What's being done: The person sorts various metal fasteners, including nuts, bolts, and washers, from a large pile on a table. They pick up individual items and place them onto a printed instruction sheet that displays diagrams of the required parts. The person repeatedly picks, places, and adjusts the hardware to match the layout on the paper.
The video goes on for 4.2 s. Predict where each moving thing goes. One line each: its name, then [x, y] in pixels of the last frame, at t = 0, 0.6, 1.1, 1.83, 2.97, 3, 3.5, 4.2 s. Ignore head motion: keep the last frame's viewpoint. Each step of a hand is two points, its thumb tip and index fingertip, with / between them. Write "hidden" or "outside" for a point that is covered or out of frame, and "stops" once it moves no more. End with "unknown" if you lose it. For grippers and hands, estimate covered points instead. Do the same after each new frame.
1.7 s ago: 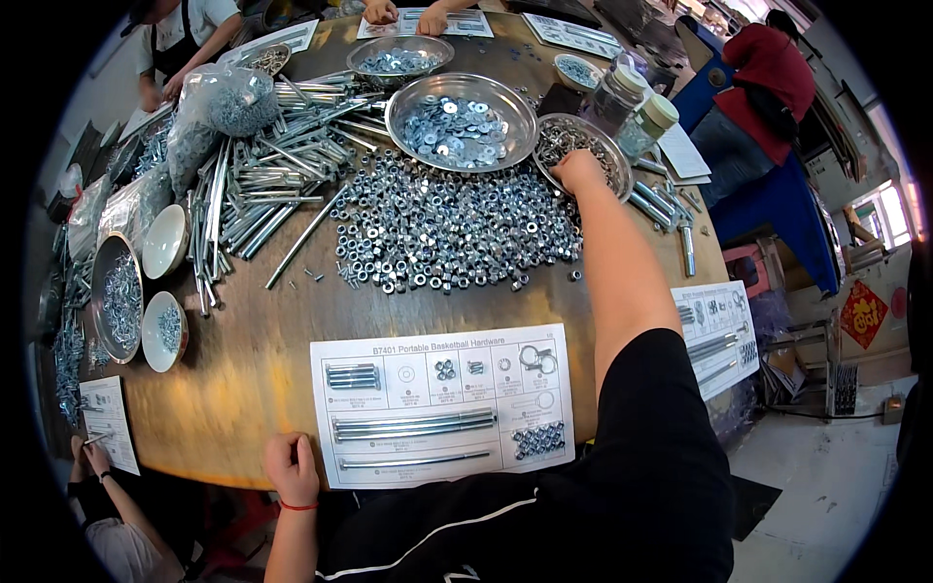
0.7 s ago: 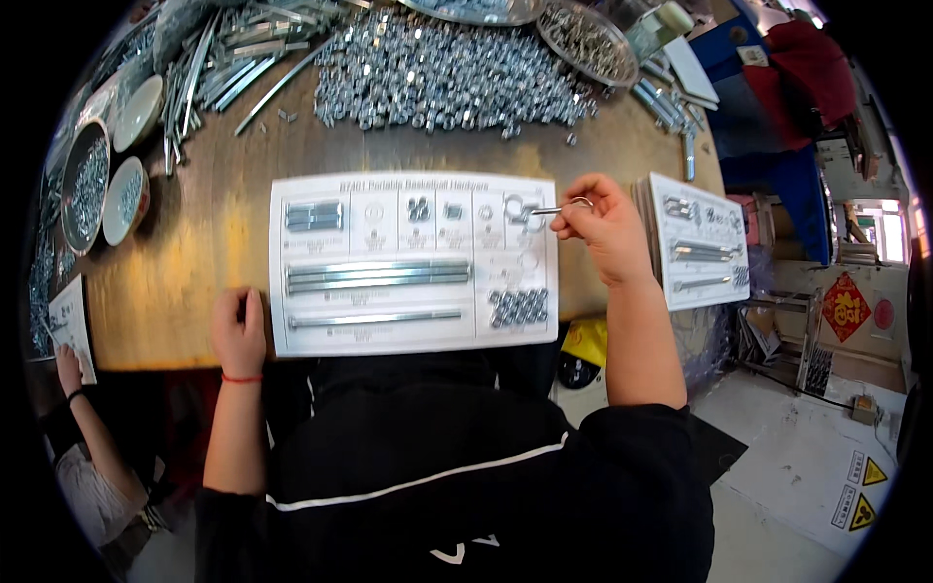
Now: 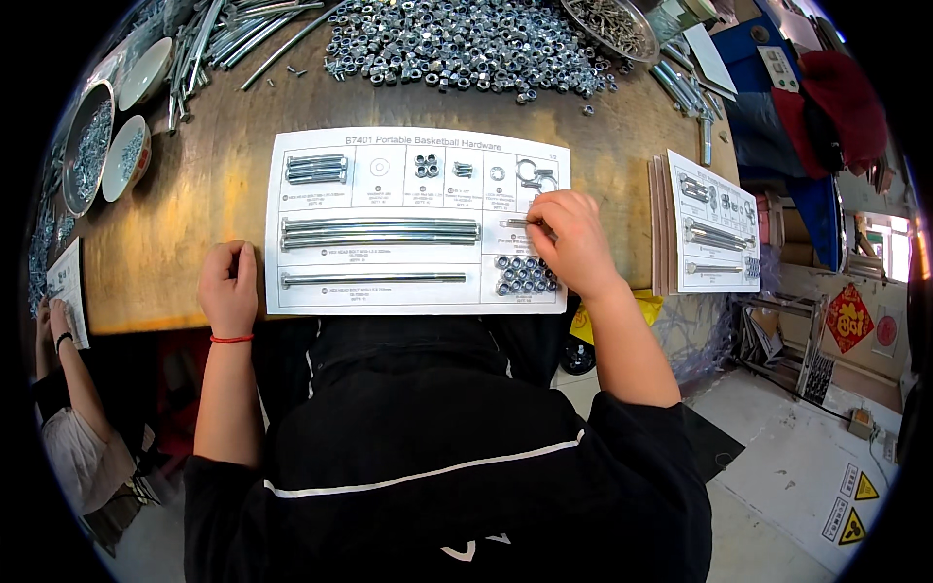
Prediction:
stack of flat washers: hidden hidden hidden hidden hidden hidden outside [300, 205]
left hand: [245, 248]/[245, 250] [248, 248]/[246, 252] [250, 249]/[248, 252] [254, 258]/[253, 262] [265, 269]/[260, 271] [265, 269]/[260, 272] [265, 266]/[261, 270] [283, 149]/[325, 137]
right hand: [534, 230]/[533, 220] [528, 233]/[529, 222] [528, 232]/[528, 223] [550, 132]/[551, 109] outside outside outside [313, 216]/[298, 186]

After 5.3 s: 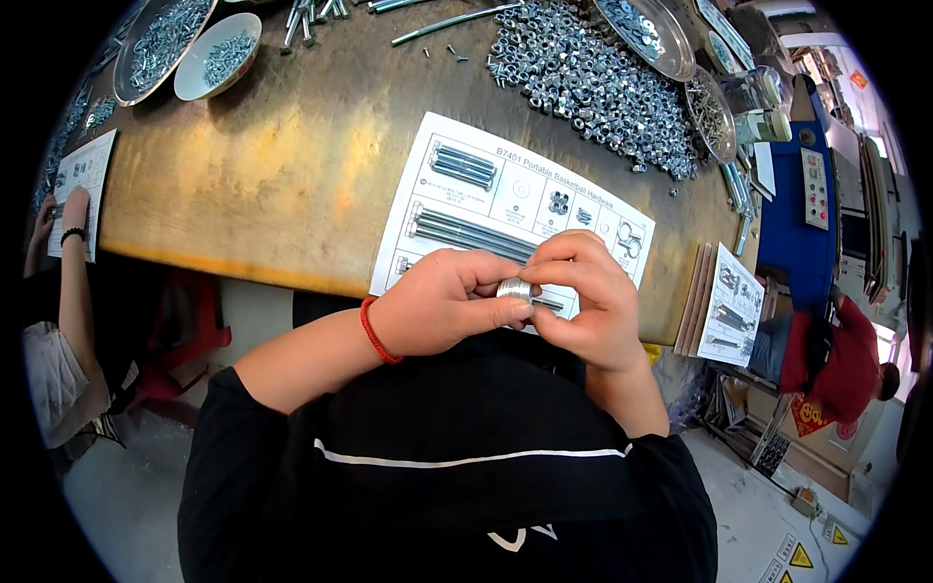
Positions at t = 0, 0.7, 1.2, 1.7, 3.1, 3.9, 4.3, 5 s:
printed hardware sheet: [513, 226] [513, 226] [513, 226] [513, 226] [567, 264] [685, 301] [748, 337] [748, 329]
stack of flat washers: [513, 293] [470, 248] [507, 274] [497, 278] hidden hidden hidden hidden
few flat washers: hidden hidden hidden [531, 274] [517, 207] stops
left hand: [518, 309]/[531, 286] [480, 258]/[492, 251] [514, 290]/[524, 271] [510, 292]/[523, 282] [411, 247]/[414, 226] [562, 248]/[568, 246] [694, 301]/[691, 301] [723, 316]/[712, 313]
right hand: [534, 304]/[530, 277] [526, 200]/[538, 188] [526, 287]/[514, 254] [528, 280]/[527, 248] [629, 326]/[642, 313] [722, 338]/[722, 326] [767, 357]/[763, 351] [773, 345]/[765, 342]

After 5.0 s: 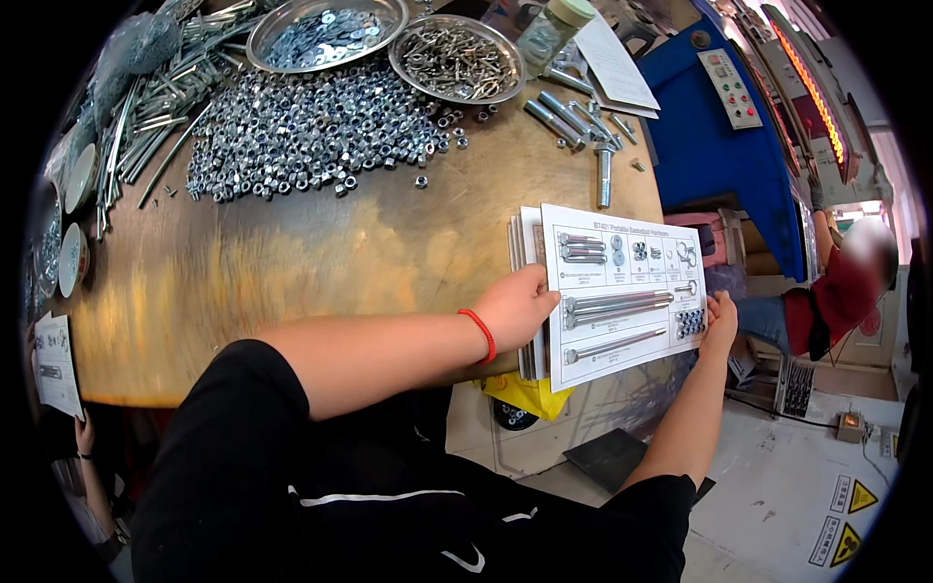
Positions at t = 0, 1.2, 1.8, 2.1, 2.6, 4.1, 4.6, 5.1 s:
printed hardware sheet: [630, 296] [599, 279] stops
printed hardware sheet: [57, 364] [57, 364] [57, 364] [204, 292] [226, 310] [236, 303] stops
stack of flat washers: hidden hidden hidden hidden hidden [146, 367] [136, 353] [139, 339]
few flat washers: hidden hidden hidden hidden hidden hidden [134, 353] [186, 269]
left hand: [557, 297]/[545, 298] [524, 268]/[515, 276] [144, 408]/[153, 401] [117, 391]/[124, 383] [143, 398]/[146, 411] [145, 375]/[155, 353] [134, 366]/[144, 344] [137, 350]/[145, 329]
right hand: [726, 293]/[716, 291] [753, 284]/[757, 274] [317, 269]/[305, 229] [270, 249]/[268, 214] [297, 223]/[306, 203] [152, 370]/[135, 356] [145, 362]/[126, 344] [185, 277]/[190, 263]

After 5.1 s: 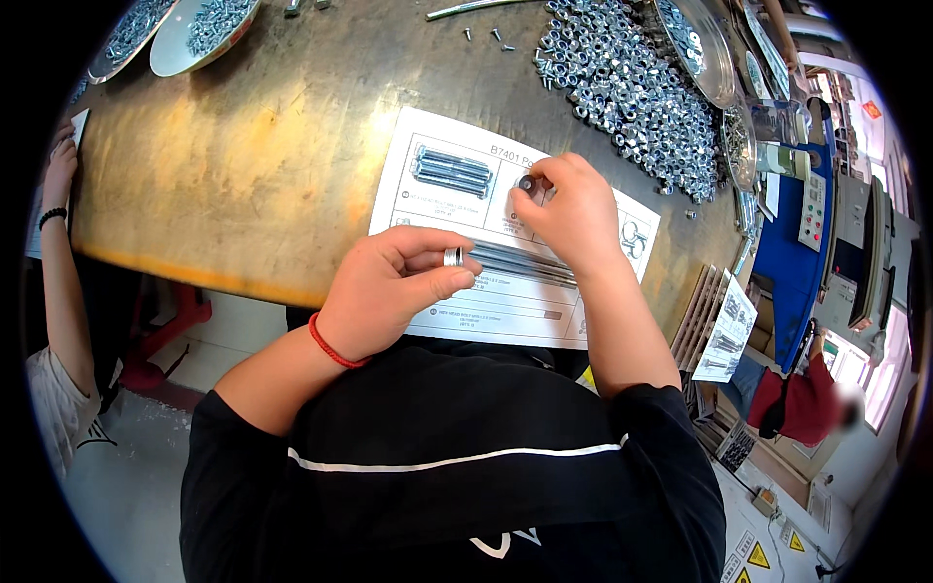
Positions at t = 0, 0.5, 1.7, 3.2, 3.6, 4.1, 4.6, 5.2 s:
printed hardware sheet: [507, 230] [507, 230] [507, 230] [507, 230] [507, 230] [507, 230] [509, 249] [519, 254]
stack of flat washers: [453, 258] [509, 303] [463, 261] hidden hidden hidden hidden hidden
long hex bolt: hidden hidden hidden [504, 209] [468, 292] [474, 296] [468, 303] [468, 303]
left hand: [459, 277]/[467, 244] [512, 329]/[524, 289] [479, 275]/[486, 261] [437, 284]/[427, 252] [391, 300]/[391, 281] [378, 284]/[376, 264] [352, 238]/[350, 239] [334, 240]/[329, 249]
right hand: [522, 193]/[534, 180] [518, 315]/[524, 300] [510, 280]/[524, 257] [551, 278]/[547, 262] [552, 322]/[560, 310] [564, 304]/[575, 286] [510, 273]/[527, 225] [709, 132]/[710, 132]

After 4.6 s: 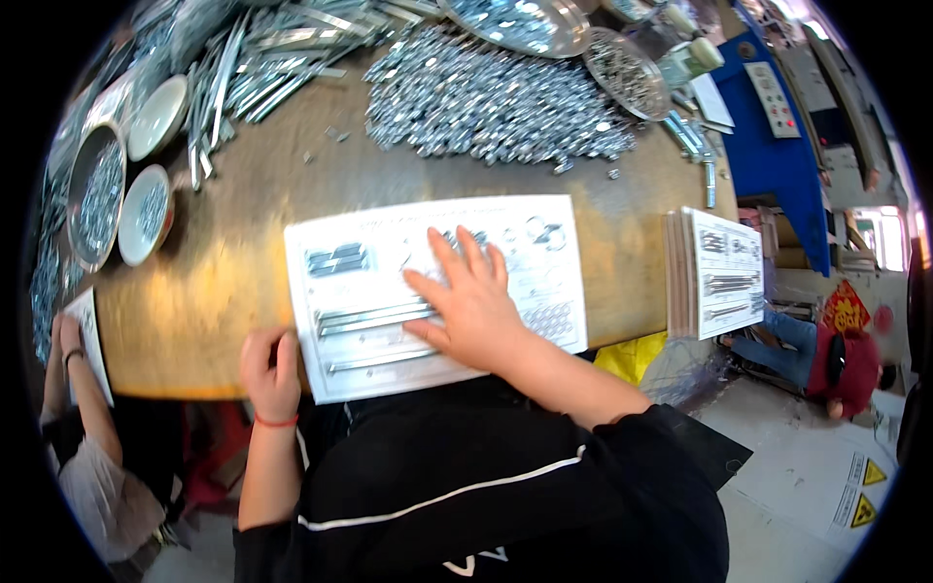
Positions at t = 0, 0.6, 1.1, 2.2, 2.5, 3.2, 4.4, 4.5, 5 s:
metal pin with ring: hidden hidden [636, 134] [536, 280] [536, 279] [532, 279] [558, 303] stops
handful of lock nuts: hidden hidden hidden hidden hidden hidden [473, 151] [473, 151] [482, 195]
handful of lock nuts: hidden hidden hidden hidden hidden hidden [554, 160] [541, 157] [530, 195]
left hand: [286, 336]/[286, 337] [280, 341]/[281, 349] [280, 341]/[280, 348] [279, 326]/[280, 334] [279, 326]/[279, 334] [279, 326]/[280, 334] [477, 170]/[461, 151] [481, 171]/[467, 151] [485, 210]/[482, 187]
right hand: [415, 320]/[415, 272] [604, 83]/[606, 82] [632, 127]/[635, 117] [542, 285]/[546, 279] [547, 287]/[548, 279] [542, 282]/[542, 273] [554, 174]/[559, 161] [541, 173]/[546, 159] [526, 206]/[526, 190]

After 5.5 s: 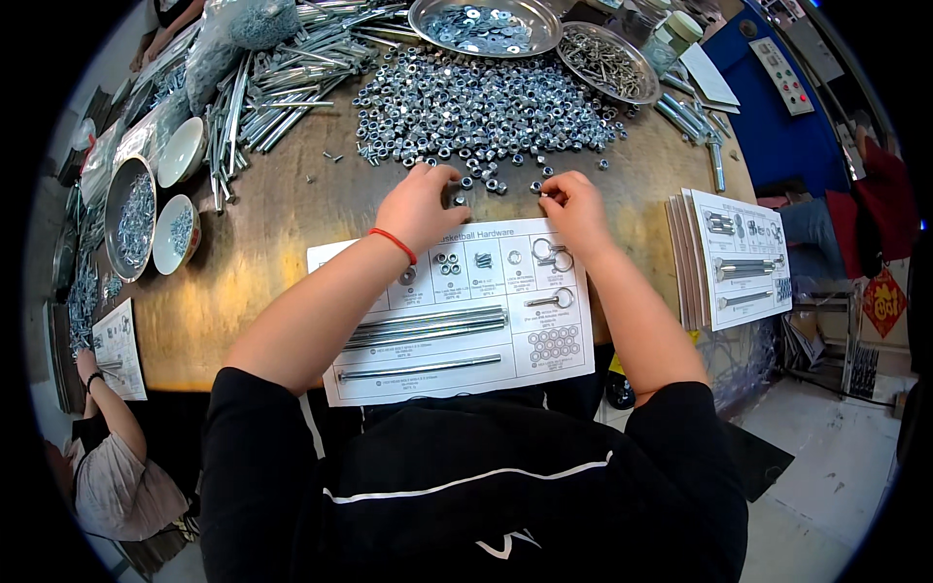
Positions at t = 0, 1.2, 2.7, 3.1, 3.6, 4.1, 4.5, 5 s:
handful of lock nuts: [455, 200] [449, 193] [539, 337] stops
handful of lock nuts: [545, 192] [531, 189] [568, 333] stops
handful of lock nuts: hidden hidden hidden hidden [478, 174] [471, 184] [485, 246] [545, 344]
handful of lock nuts: hidden hidden hidden hidden [523, 171] [532, 182] [591, 292] [568, 342]
left hand: [460, 207]/[453, 186] [456, 191]/[452, 182] [497, 208]/[476, 194] [472, 188]/[458, 169] [479, 194]/[476, 166] [474, 196]/[467, 178] [492, 256]/[484, 241] [543, 356]/[541, 327]
right hand: [540, 202]/[542, 194] [526, 197]/[527, 181] [556, 229]/[549, 212] [504, 191]/[505, 182] [519, 180]/[524, 164] [529, 191]/[529, 178] [585, 297]/[585, 283] [568, 351]/[568, 326]

